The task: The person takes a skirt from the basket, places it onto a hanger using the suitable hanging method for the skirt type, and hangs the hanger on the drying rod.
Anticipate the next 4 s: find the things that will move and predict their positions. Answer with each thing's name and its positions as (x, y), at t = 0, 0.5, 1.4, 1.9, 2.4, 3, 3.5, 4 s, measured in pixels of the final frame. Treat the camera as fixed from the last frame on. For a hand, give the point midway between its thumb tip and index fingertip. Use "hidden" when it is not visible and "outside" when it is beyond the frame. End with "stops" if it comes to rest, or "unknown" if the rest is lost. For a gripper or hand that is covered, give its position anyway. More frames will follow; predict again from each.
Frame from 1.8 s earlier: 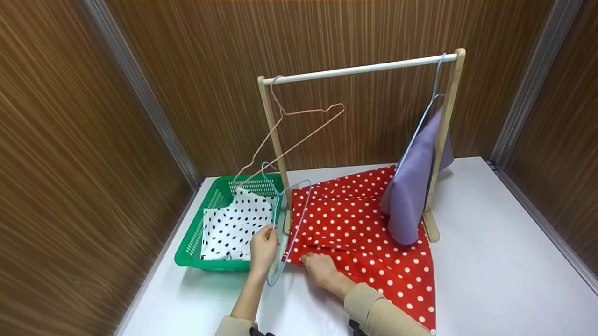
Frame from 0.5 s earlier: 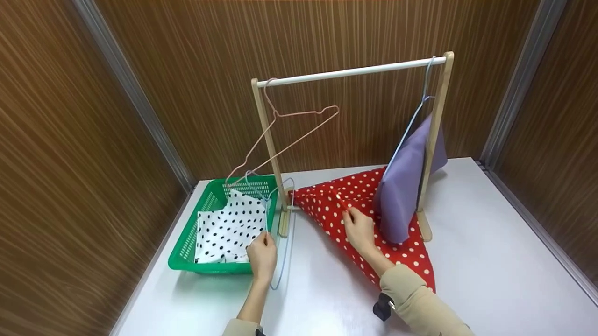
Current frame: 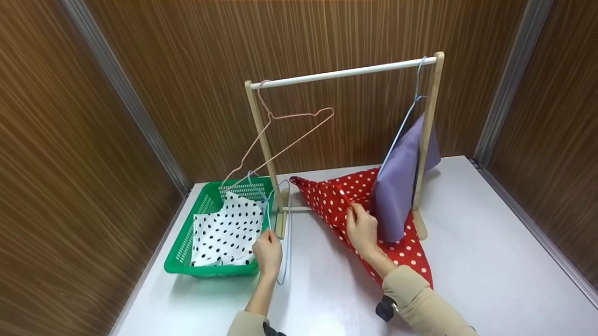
red polka-dot skirt: (355, 205) (356, 203) (355, 215) (349, 223) (349, 228) (348, 228) (346, 227) (346, 245)
light blue wire hanger: (276, 213) (287, 206) (284, 210) (293, 206) (298, 207) (293, 209) (298, 209) (315, 213)
left hand: (279, 234) (291, 223) (289, 223) (302, 224) (306, 228) (302, 229) (308, 229) (321, 233)
right hand: (353, 204) (351, 208) (330, 214) (309, 232) (307, 255) (316, 260) (319, 257) (325, 210)

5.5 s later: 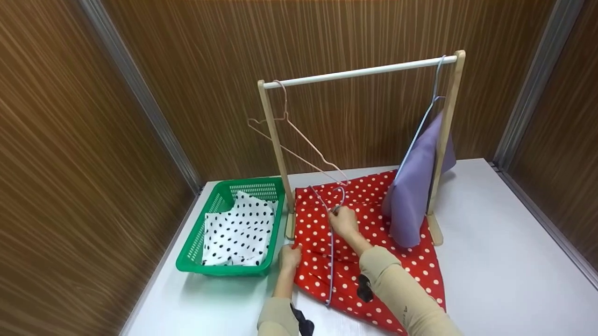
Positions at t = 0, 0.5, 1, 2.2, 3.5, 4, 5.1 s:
red polka-dot skirt: (348, 257) (352, 253) (348, 251) (351, 249) (349, 240) (347, 240) (346, 232)
light blue wire hanger: (331, 229) (343, 228) (352, 226) (368, 226) (360, 203) stops
left hand: (305, 244) (303, 239) (294, 239) (296, 255) (325, 244) (388, 284) (368, 300)
right hand: (334, 212) (350, 210) (360, 205) (375, 205) (360, 178) (358, 178) (359, 173)

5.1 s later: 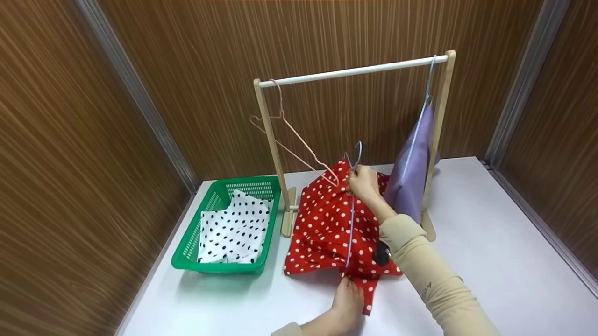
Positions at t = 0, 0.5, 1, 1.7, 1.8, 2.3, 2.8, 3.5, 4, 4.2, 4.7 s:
red polka-dot skirt: (341, 229) (338, 227) (342, 233) (352, 237) (349, 238) (349, 236) (344, 206) (368, 204) (378, 206) (377, 203) (387, 186)
light blue wire hanger: (353, 198) (350, 194) (349, 189) (345, 182) (343, 182) (332, 174) (330, 147) (351, 137) (364, 136) (363, 134) (371, 113)
light blue hanger with purple skirt: (411, 170) (411, 170) (411, 170) (411, 170) (411, 170) (411, 170) (411, 170) (411, 170) (416, 152) (411, 155) (415, 158)
left hand: (363, 295) (349, 298) (350, 279) (352, 217) (350, 215) (337, 204) (341, 178) (363, 170) (374, 174) (374, 171) (382, 150)
right hand: (354, 170) (353, 165) (349, 165) (346, 159) (345, 159) (350, 183) (354, 224) (380, 195) (406, 164) (420, 168) (428, 158)

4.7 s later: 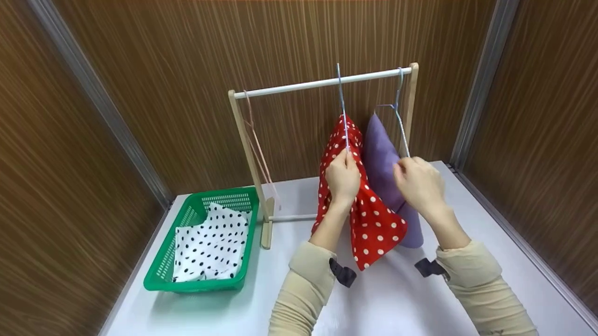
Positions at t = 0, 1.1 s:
red polka-dot skirt: (363, 191) (349, 189)
light blue wire hanger: (345, 121) (350, 135)
light blue hanger with purple skirt: (387, 163) (388, 143)
pink wire hanger: (259, 151) (262, 123)
left hand: (357, 157) (275, 120)
right hand: (399, 163) (359, 148)

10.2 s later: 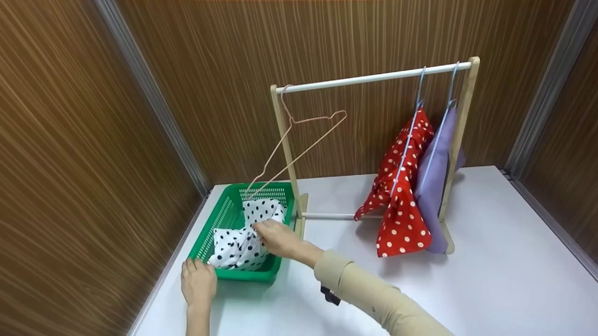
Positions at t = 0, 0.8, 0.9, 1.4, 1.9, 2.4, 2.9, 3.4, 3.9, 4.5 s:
white skirt with black dots: (248, 239) (283, 230) (293, 225) (321, 217) (333, 241) (341, 252) (336, 248) (339, 219) (344, 217) (347, 245)
left hand: (206, 260) (207, 260) (207, 260) (207, 260) (226, 250) (329, 245) (322, 222) (294, 206) (293, 214) (313, 274)
right hand: (264, 230) (310, 190) (320, 183) (358, 173) (351, 213) (361, 220) (355, 210) (387, 201) (397, 194) (382, 229)

